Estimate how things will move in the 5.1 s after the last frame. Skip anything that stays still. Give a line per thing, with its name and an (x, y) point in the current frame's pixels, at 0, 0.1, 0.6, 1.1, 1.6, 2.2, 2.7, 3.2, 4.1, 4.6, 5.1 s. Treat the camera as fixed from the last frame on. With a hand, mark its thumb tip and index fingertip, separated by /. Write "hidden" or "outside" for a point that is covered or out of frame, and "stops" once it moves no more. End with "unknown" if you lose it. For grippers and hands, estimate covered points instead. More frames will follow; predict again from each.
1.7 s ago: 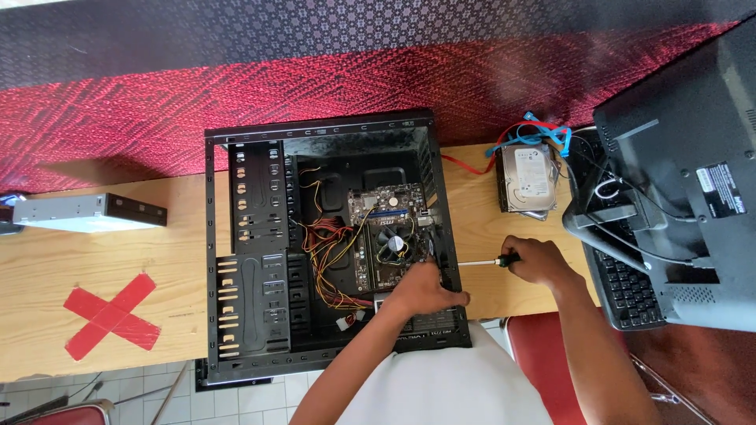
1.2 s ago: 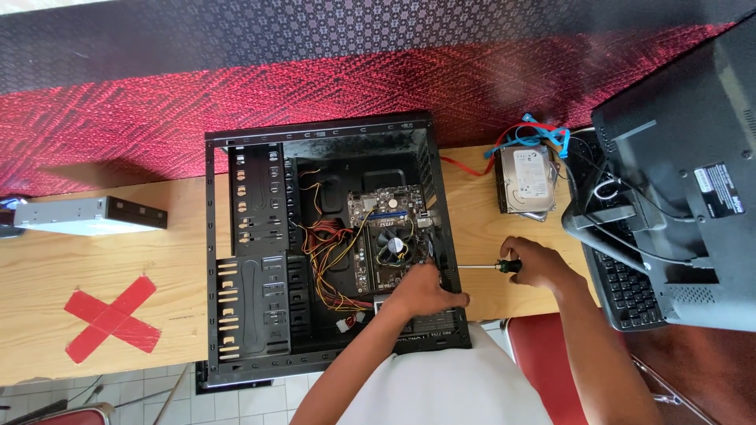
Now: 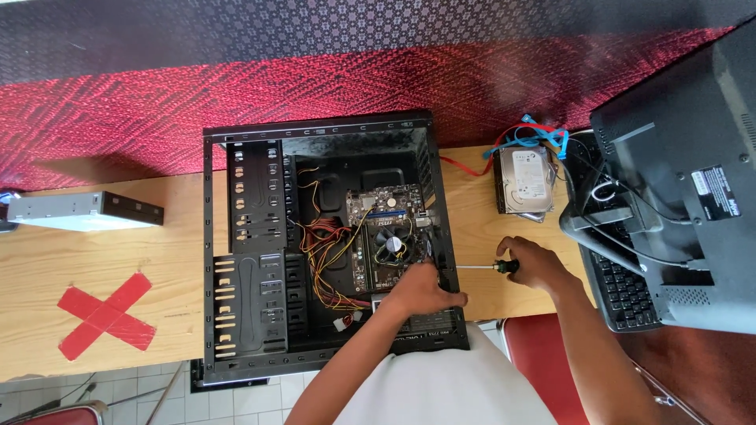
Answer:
left hand: (471, 300)/(432, 276) (472, 300)/(434, 279) (470, 302)/(435, 282) (466, 299)/(431, 270) (471, 300)/(433, 273) (471, 301)/(437, 299) (467, 299)/(436, 281) (471, 302)/(436, 286) (471, 302)/(432, 271) stops

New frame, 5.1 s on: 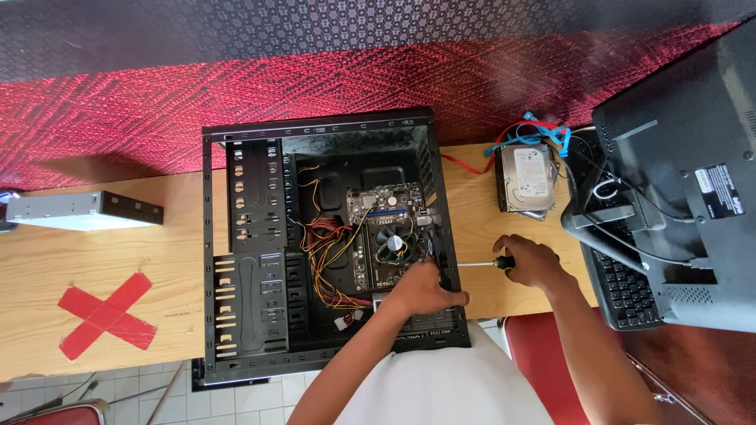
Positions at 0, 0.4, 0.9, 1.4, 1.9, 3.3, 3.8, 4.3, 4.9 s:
screwdriver with black and green handle: (493, 262) (493, 260) (493, 260) (494, 259) (494, 260) (495, 259) (494, 260) (495, 260) (520, 271)
left hand: (472, 299)/(433, 272) (471, 300)/(432, 271) (472, 301)/(436, 277) (474, 301)/(433, 275) (474, 299)/(437, 284) (474, 302)/(431, 267) (470, 302)/(431, 272) (473, 301)/(434, 278) (475, 300)/(421, 254)
right hand: (511, 275)/(499, 253) (512, 268)/(499, 247) (510, 271)/(495, 246) (510, 269)/(506, 249) (511, 270)/(504, 253) (512, 268)/(508, 247) (511, 268)/(504, 253) (505, 267)/(501, 253) (509, 286)/(515, 289)

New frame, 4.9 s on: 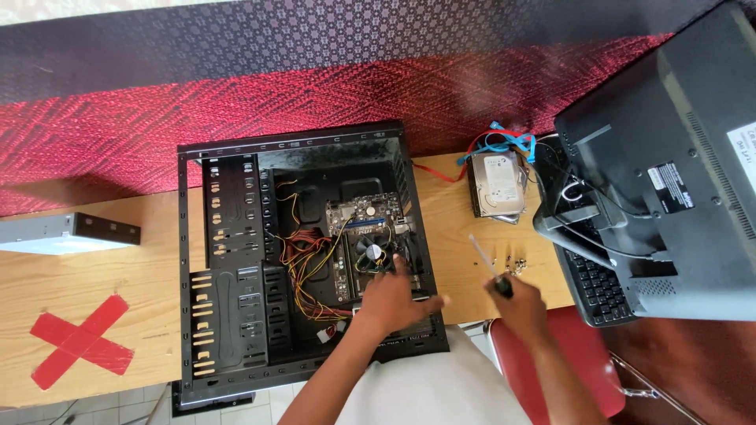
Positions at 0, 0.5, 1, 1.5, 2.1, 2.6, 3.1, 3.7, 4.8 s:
screwdriver with black and green handle: (494, 272) (449, 342) (451, 331) (512, 268) (498, 255) (495, 247) hidden hidden hidden
left hand: (448, 299)/(397, 259) (431, 328)/(433, 268) (436, 320)/(431, 262) (445, 303)/(409, 254) (443, 301)/(412, 251) (442, 302)/(409, 251) (378, 282)/(364, 258) (251, 265)/(174, 252) (253, 263)/(178, 249)
right hand: (485, 287)/(490, 289) (447, 333)/(438, 318) (444, 331)/(435, 319) (513, 278)/(519, 271) (503, 264)/(506, 261) (493, 258)/(503, 252) (425, 253)/(434, 244) (388, 254)/(422, 200) (399, 249)/(416, 195)

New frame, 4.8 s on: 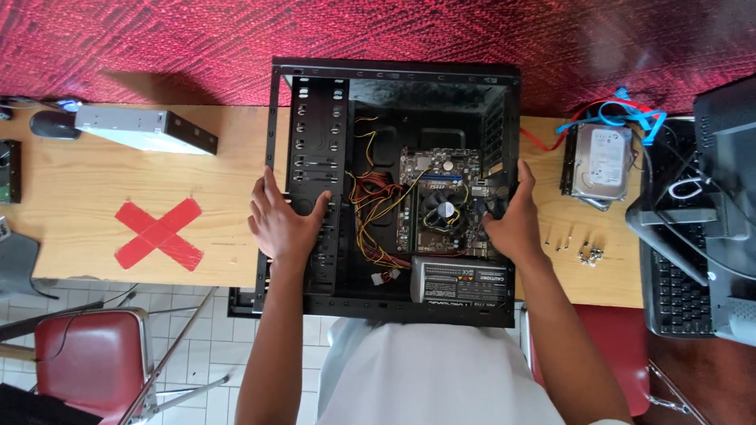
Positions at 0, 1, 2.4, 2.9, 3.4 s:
open black computer case: (390, 191) (373, 193) stops
silver DVD drive with black front: (147, 130) (147, 130) (273, 237) (424, 286) (420, 281)
left hand: (332, 198)/(265, 169) (188, 188)/(195, 186) (266, 244)/(294, 238) (338, 309)/(383, 261) (332, 263)/(401, 281)
right hand: (485, 215)/(522, 160) (498, 226)/(504, 221) (500, 218)/(530, 194) (484, 241)/(461, 221) (478, 251)/(440, 254)

